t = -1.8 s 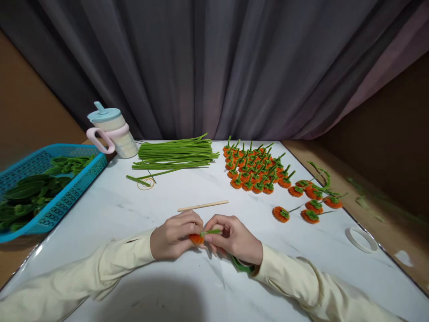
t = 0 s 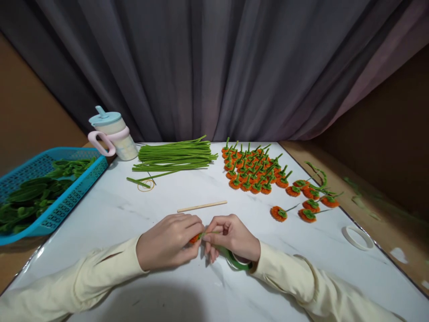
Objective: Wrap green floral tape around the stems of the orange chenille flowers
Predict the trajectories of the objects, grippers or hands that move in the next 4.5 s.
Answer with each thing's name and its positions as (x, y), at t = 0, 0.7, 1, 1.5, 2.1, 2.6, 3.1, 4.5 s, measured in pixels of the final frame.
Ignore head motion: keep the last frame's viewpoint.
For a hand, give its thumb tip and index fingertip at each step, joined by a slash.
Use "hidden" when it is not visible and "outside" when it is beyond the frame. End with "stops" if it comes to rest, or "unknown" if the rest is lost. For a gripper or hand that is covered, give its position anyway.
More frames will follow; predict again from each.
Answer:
orange chenille flower with green stem: (196, 238) (194, 238) (192, 238) (192, 237) (193, 234) (196, 236) (193, 231) (188, 234)
roll of green floral tape: (239, 259) (239, 259) (240, 260) (242, 261) (241, 262) (242, 263) (243, 242) (242, 241)
left hand: (199, 238)/(199, 244) (202, 237)/(199, 242) (201, 232)/(199, 239) (200, 234)/(197, 241) (200, 218)/(198, 236) (198, 238)/(200, 240) (198, 232)/(196, 227) (194, 233)/(199, 234)
right hand: (204, 238)/(208, 240) (207, 237)/(204, 240) (205, 235)/(204, 239) (201, 243)/(204, 238) (202, 238)/(205, 237) (202, 234)/(204, 236) (206, 236)/(199, 236) (208, 238)/(197, 237)

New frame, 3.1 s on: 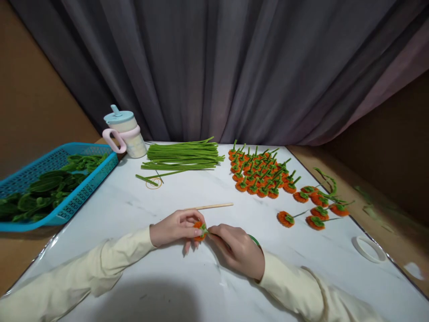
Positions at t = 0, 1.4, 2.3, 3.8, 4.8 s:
roll of green floral tape: (251, 245) (249, 244) (249, 244) (252, 247) (245, 261)
left hand: (206, 233)/(203, 227) (201, 233)/(206, 234) (206, 228)/(204, 236) (206, 229)/(203, 227) (207, 223)/(203, 219)
right hand: (213, 237)/(206, 236) (215, 239)/(205, 237) (213, 240)/(204, 238) (213, 236)/(206, 235) (211, 226)/(208, 229)

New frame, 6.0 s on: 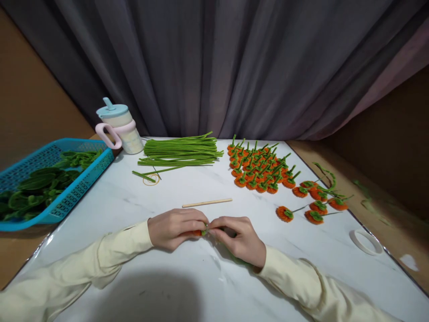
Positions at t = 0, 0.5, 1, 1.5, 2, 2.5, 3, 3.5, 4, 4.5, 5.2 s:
orange chenille flower with green stem: (200, 233) (201, 235) (201, 232) (199, 226) (201, 223) (201, 232) (199, 219) (202, 235) stops
left hand: (198, 235)/(210, 236) (199, 241)/(207, 237) (205, 241)/(206, 233) (203, 223)/(201, 222) (205, 227)/(202, 223) (194, 235)/(209, 231) (198, 226)/(202, 216) (199, 237)/(209, 236) (198, 238)/(210, 240) (197, 237)/(211, 237) (198, 235)/(209, 233)
right hand: (210, 229)/(208, 232) (213, 230)/(206, 235) (211, 227)/(209, 233) (209, 223)/(208, 231) (209, 224)/(209, 231) (208, 231)/(207, 231) (212, 231)/(212, 234) (210, 232)/(207, 231) (206, 231)/(208, 222) (207, 235)/(211, 233) (208, 233)/(211, 234)

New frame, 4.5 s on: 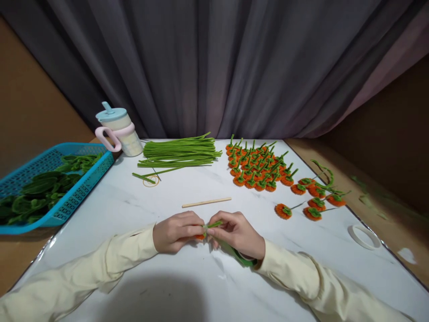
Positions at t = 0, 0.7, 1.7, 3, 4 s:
left hand: (197, 236)/(210, 234) (197, 234)/(207, 231) (195, 238)/(210, 235) (197, 239)/(208, 236) (206, 228)/(202, 225)

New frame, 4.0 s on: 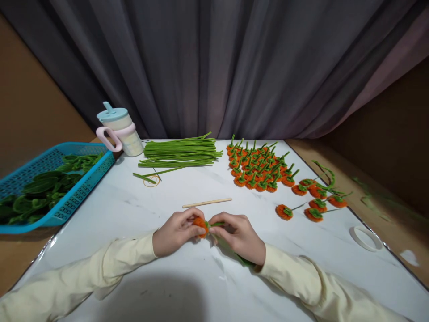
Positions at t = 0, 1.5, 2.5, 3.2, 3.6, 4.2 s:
roll of green floral tape: (246, 260) (248, 258) (248, 261) (254, 240) stops
left hand: (207, 228)/(202, 226) (209, 215)/(206, 216) (211, 223)/(205, 223) (211, 226)/(205, 226) (211, 226)/(205, 226) (211, 220)/(207, 220)
right hand: (208, 228)/(209, 229) (212, 225)/(213, 223) (213, 227)/(213, 229) (220, 234)/(211, 235) (220, 232)/(214, 236) (218, 229)/(214, 233)

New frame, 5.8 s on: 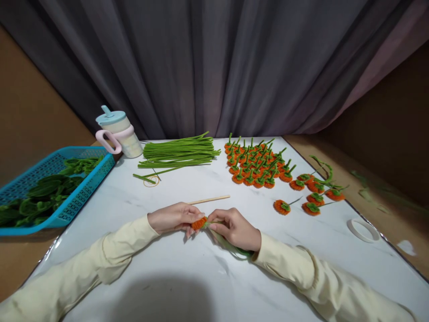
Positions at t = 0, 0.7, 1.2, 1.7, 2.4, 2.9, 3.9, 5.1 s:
orange chenille flower with green stem: (200, 224) (200, 222) (199, 222) (200, 229) (200, 215) (198, 217) (203, 222) (200, 224)
roll of green floral tape: (241, 250) (242, 251) (244, 250) (244, 249) (250, 231) (249, 230) (250, 232) (246, 248)
left hand: (208, 216)/(201, 225) (207, 215)/(201, 227) (205, 219)/(199, 224) (204, 232)/(203, 235) (204, 225)/(205, 213) (202, 221)/(204, 217) (197, 225)/(207, 227) (201, 224)/(204, 227)
right hand: (208, 225)/(208, 229) (209, 225)/(209, 231) (204, 228)/(206, 231) (205, 229)/(208, 231) (212, 221)/(207, 220) stops

